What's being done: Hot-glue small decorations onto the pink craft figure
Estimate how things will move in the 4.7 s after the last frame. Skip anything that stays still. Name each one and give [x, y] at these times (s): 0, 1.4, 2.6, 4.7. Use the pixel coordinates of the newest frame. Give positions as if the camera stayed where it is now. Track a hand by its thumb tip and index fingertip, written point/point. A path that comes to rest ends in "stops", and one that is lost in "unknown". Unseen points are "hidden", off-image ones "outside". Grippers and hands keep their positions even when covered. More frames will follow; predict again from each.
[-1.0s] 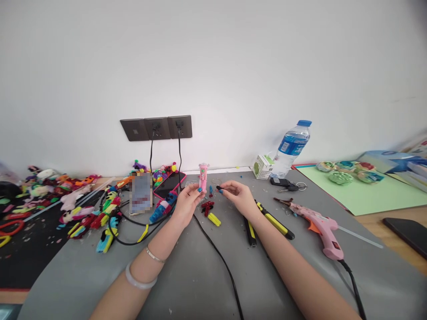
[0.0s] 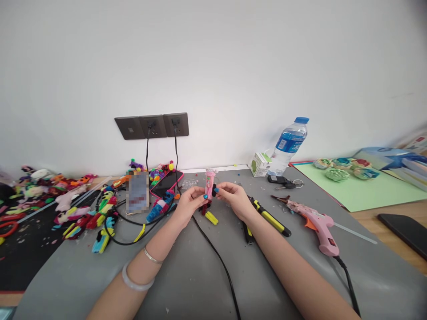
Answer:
pink craft figure: [209, 183] [211, 184] [202, 178] [207, 182]
pink hot glue gun: [316, 221] [316, 221] [316, 221] [323, 216]
short black pipe cleaner piece: [214, 189] [214, 192] [206, 186] hidden
left hand: [209, 194]/[207, 192] [210, 197]/[206, 196] [202, 190]/[200, 187] [201, 193]/[193, 186]
right hand: [215, 189]/[216, 189] [214, 191]/[215, 192] [232, 181]/[235, 183] [309, 229]/[304, 234]

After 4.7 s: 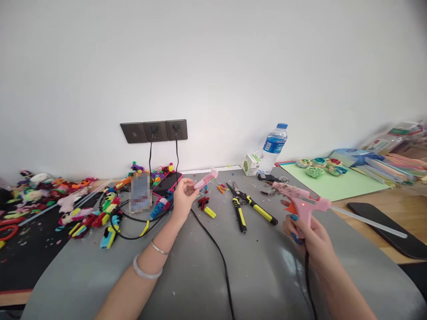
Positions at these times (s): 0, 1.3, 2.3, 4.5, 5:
pink craft figure: [206, 180] [214, 183] [213, 183] [202, 175] [207, 177]
pink hot glue gun: [302, 203] [236, 201] [235, 200] [314, 219] [314, 219]
left hand: [201, 190]/[193, 184] [208, 195]/[202, 186] [204, 193]/[202, 188] [199, 186]/[189, 190] [202, 187]/[192, 187]
right hand: [291, 213]/[287, 219] [233, 213]/[235, 221] [233, 213]/[237, 223] [352, 195]/[343, 189] [220, 167]/[215, 164]

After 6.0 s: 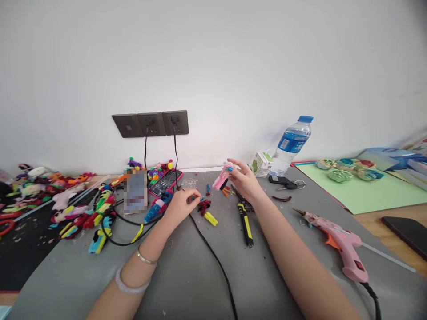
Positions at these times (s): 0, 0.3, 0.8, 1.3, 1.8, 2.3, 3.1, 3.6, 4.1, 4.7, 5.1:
pink craft figure: [222, 177] [222, 176] [222, 177] [217, 179] [216, 179] [216, 180] [212, 182] stops
short black pipe cleaner piece: [223, 185] [224, 183] [223, 184] [218, 186] [218, 187] [218, 188] [212, 192] stops
short black pipe cleaner piece: [206, 204] [205, 205] [204, 195] [198, 186] [200, 188] [198, 185] [200, 185] [202, 186] stops
left hand: [201, 199]/[202, 200] [202, 207]/[210, 205] [201, 198]/[203, 198] [197, 189]/[200, 185] [196, 190]/[196, 188] [195, 186]/[192, 186] [197, 190]/[195, 190] [198, 191]/[197, 192] [198, 192]/[198, 193] [197, 192]/[199, 190] [198, 193]/[201, 191]
right hand: [228, 167]/[227, 161] [228, 166]/[229, 162] [227, 167]/[228, 163] [223, 169]/[224, 164] [223, 170]/[224, 163] [221, 171]/[222, 164] [217, 175]/[218, 166] stops

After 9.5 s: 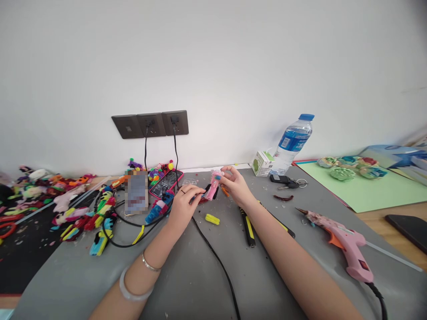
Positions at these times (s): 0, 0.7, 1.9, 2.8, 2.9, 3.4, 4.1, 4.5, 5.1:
pink craft figure: [213, 185] [212, 183] [204, 189] [204, 189] [204, 189] [204, 189] [204, 188] stops
left hand: [200, 193]/[206, 193] [196, 192]/[202, 187] [199, 194]/[199, 188] [198, 193]/[199, 188] [198, 193]/[199, 188] [198, 194]/[199, 188] [197, 194]/[200, 188] [198, 193]/[200, 188] [200, 194]/[200, 183]
right hand: [217, 176]/[223, 172] [217, 176]/[221, 170] [208, 189]/[211, 176] [209, 188]/[211, 174] [209, 188]/[211, 174] [209, 188]/[211, 173] [209, 188]/[211, 173] [208, 188]/[211, 173] [211, 184]/[213, 171]

